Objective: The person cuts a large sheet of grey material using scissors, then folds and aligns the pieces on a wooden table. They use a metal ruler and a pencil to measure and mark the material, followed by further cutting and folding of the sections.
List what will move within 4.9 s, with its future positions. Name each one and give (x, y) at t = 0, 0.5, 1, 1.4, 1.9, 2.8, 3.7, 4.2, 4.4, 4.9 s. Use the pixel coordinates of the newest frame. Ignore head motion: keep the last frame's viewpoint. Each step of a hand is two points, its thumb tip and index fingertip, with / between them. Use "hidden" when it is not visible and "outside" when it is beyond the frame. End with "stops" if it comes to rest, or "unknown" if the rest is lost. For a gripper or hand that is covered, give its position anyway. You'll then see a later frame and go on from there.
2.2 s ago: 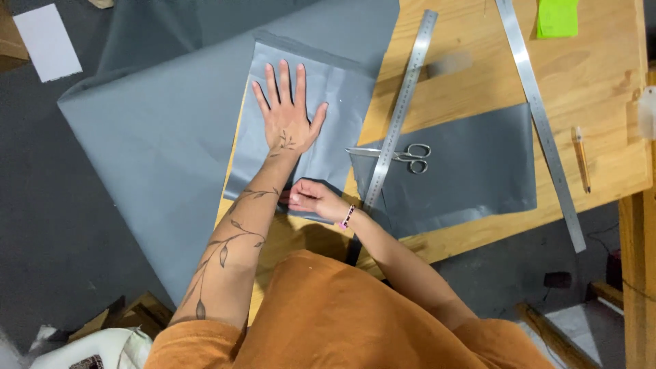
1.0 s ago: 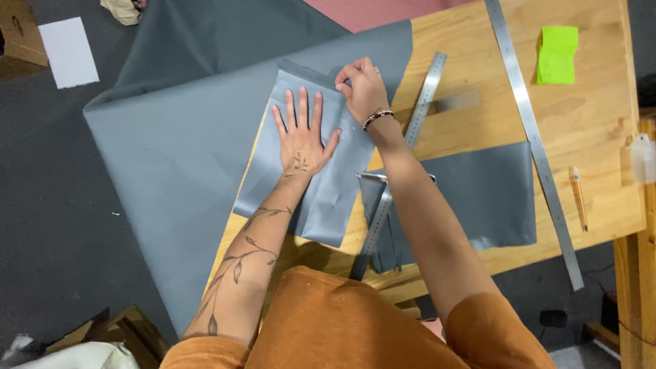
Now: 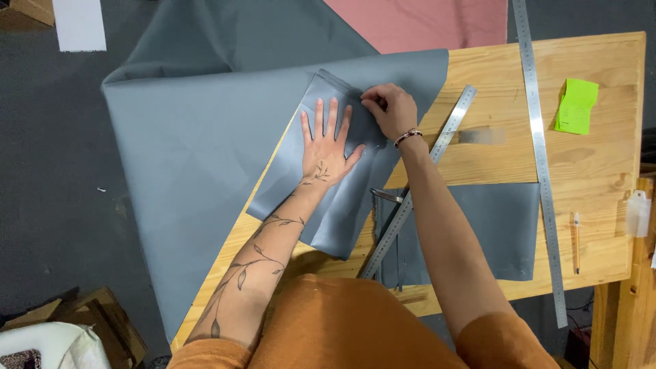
left hand: (366, 145)/(351, 107) (366, 146)/(352, 106) (368, 148)/(352, 103) (368, 149)/(348, 94) (367, 151)/(344, 91) (369, 148)/(345, 92) (362, 137)/(370, 116) (364, 137)/(361, 103) (362, 138)/(360, 102) (360, 140)/(341, 98)
right hand: (363, 101)/(364, 98) (363, 100)/(365, 96) (364, 99)/(365, 97) (363, 101)/(366, 97) (364, 102)/(365, 96) (372, 148)/(375, 150) (377, 155)/(379, 158) (381, 151)/(384, 153) (377, 124)/(375, 124) (348, 103)/(347, 99)

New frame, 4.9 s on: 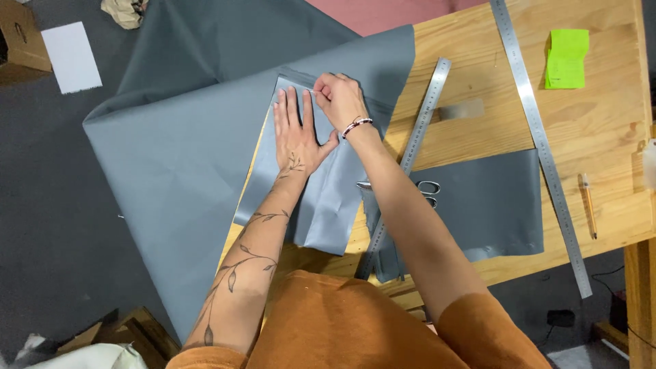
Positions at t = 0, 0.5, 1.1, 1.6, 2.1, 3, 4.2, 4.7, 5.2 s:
left hand: (336, 132)/(306, 92) (335, 136)/(301, 92) (327, 133)/(296, 92) (324, 130)/(299, 92) (322, 125)/(301, 92) (330, 124)/(313, 91) (346, 132)/(356, 109) (360, 140)/(365, 107) (360, 142)/(363, 109)
right hand: (318, 96)/(316, 93) (319, 96)/(319, 96) (320, 94)/(319, 96) (313, 91)/(314, 93) (318, 89)/(312, 90) (350, 135)/(354, 131) (372, 127)/(372, 122) (375, 115)/(376, 111) (374, 116)/(373, 114)

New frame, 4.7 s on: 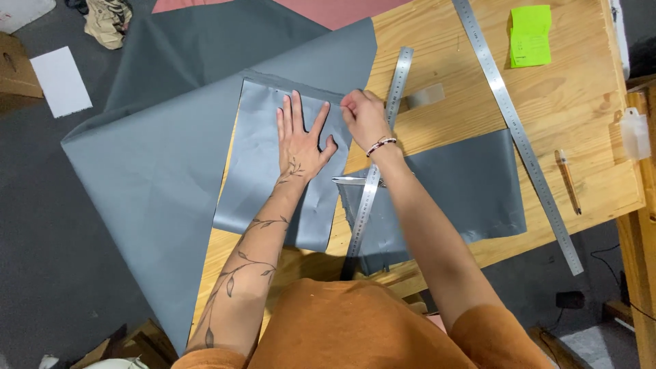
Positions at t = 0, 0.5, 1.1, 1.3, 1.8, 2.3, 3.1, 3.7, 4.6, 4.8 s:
left hand: (329, 136)/(329, 102) (331, 137)/(328, 104) (329, 137)/(320, 109) (330, 135)/(321, 109) (333, 138)/(325, 109) (334, 149)/(311, 102) (272, 220)/(265, 197) (256, 260)/(249, 232) (251, 264)/(243, 242) (271, 281)/(271, 263)
right hand: (343, 109)/(343, 106) (344, 111)/(343, 109) (342, 108)/(340, 107) (338, 107)/(337, 106) (331, 110)/(346, 97) (336, 138)/(334, 116) (287, 228)/(278, 205) (259, 260)/(251, 237) (295, 287)/(301, 261) (303, 291)/(302, 276)

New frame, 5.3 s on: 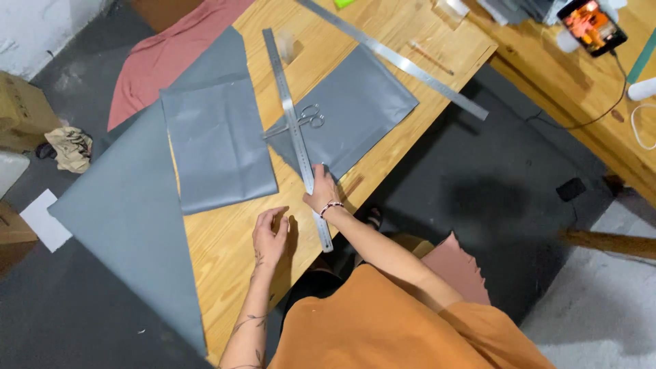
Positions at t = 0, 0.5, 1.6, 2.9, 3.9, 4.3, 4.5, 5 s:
shorter steel ruler: (297, 139) (333, 122) (375, 62) (376, 43) (376, 37) (372, 48) (365, 58) (358, 63)
metal scissors: (298, 123) (298, 123) (308, 128) (317, 73) (310, 64) stops
orange pen: (430, 57) (430, 57) (430, 57) (394, 52) (419, 39) (400, 46) stops
left hand: (287, 219)/(285, 208) (326, 187)/(325, 179) (318, 129)/(312, 118) (324, 74)/(327, 62) (349, 84)/(321, 78) (349, 102)/(319, 100) (347, 116)/(316, 116) (339, 123)/(308, 121)
right hand: (305, 195)/(313, 169) (378, 148)/(381, 143) (394, 30)/(413, 29) (387, 43)/(391, 40) (417, 31)/(412, 20) (400, 39)/(390, 27) (398, 47)/(383, 35) (395, 52)/(380, 38)

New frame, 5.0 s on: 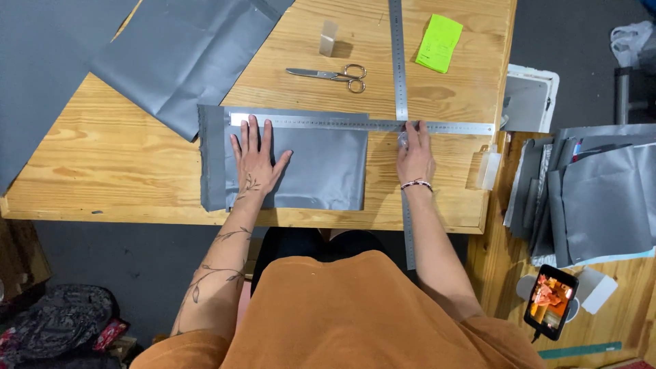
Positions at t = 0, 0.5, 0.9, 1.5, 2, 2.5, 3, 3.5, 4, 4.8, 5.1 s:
shorter steel ruler: (362, 124) (358, 123) (359, 122) (360, 117) (362, 114) (362, 114) (365, 116) (373, 116) stops
orange pen: (408, 146) (397, 145) (394, 141) (402, 134) (401, 135) (402, 138) (391, 136) stops
left hand: (290, 151)/(269, 120) (288, 151)/(267, 120) (288, 150)/(267, 120) (292, 148)/(275, 116) (294, 145)/(279, 115) (294, 145)/(276, 115) (295, 145)/(278, 114) (297, 141)/(277, 114) (300, 140)/(278, 112) (297, 144)/(278, 116) (295, 145)/(277, 117)
right hand: (404, 149)/(406, 124) (382, 140)/(382, 132) (381, 139)/(383, 125) (381, 142)/(380, 123) (383, 138)/(381, 119) (381, 136)/(383, 122) (365, 131)/(374, 119) (366, 130)/(381, 120) stops

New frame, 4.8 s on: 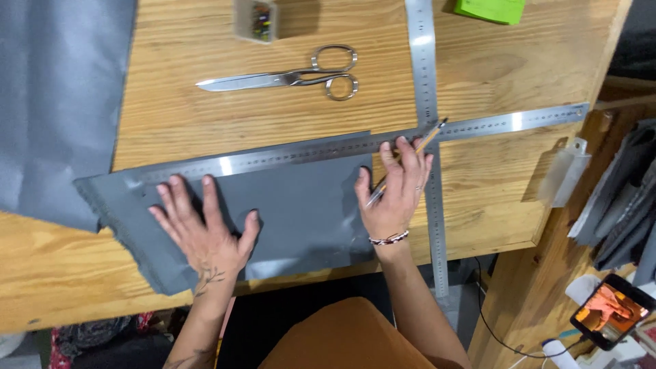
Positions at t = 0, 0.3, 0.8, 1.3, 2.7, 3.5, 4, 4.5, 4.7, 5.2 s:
shorter steel ruler: (367, 145) (367, 147) (367, 150) (375, 144) (376, 144) (301, 181) (282, 184) (321, 184) (355, 181) (371, 147)
orange pen: (408, 162) (406, 164) (406, 164) (410, 162) (415, 160) (80, 136) (81, 161) (229, 140) (367, 198) (400, 133)
left hand: (255, 209)/(209, 175) (252, 211)/(206, 180) (253, 213)/(208, 182) (258, 209)/(212, 177) (260, 208)/(213, 175) (243, 220)/(196, 192) (240, 222)/(203, 192) (246, 223)/(197, 192) (252, 224)/(201, 199) (261, 231)/(216, 211)
right hand: (363, 167)/(383, 144) (364, 169)/(382, 146) (365, 167)/(383, 146) (366, 167)/(385, 146) (369, 165)/(387, 145) (89, 181)/(66, 149) (91, 191)/(94, 176) (205, 154)/(214, 147) (353, 170)/(350, 153) (389, 122)/(391, 105)

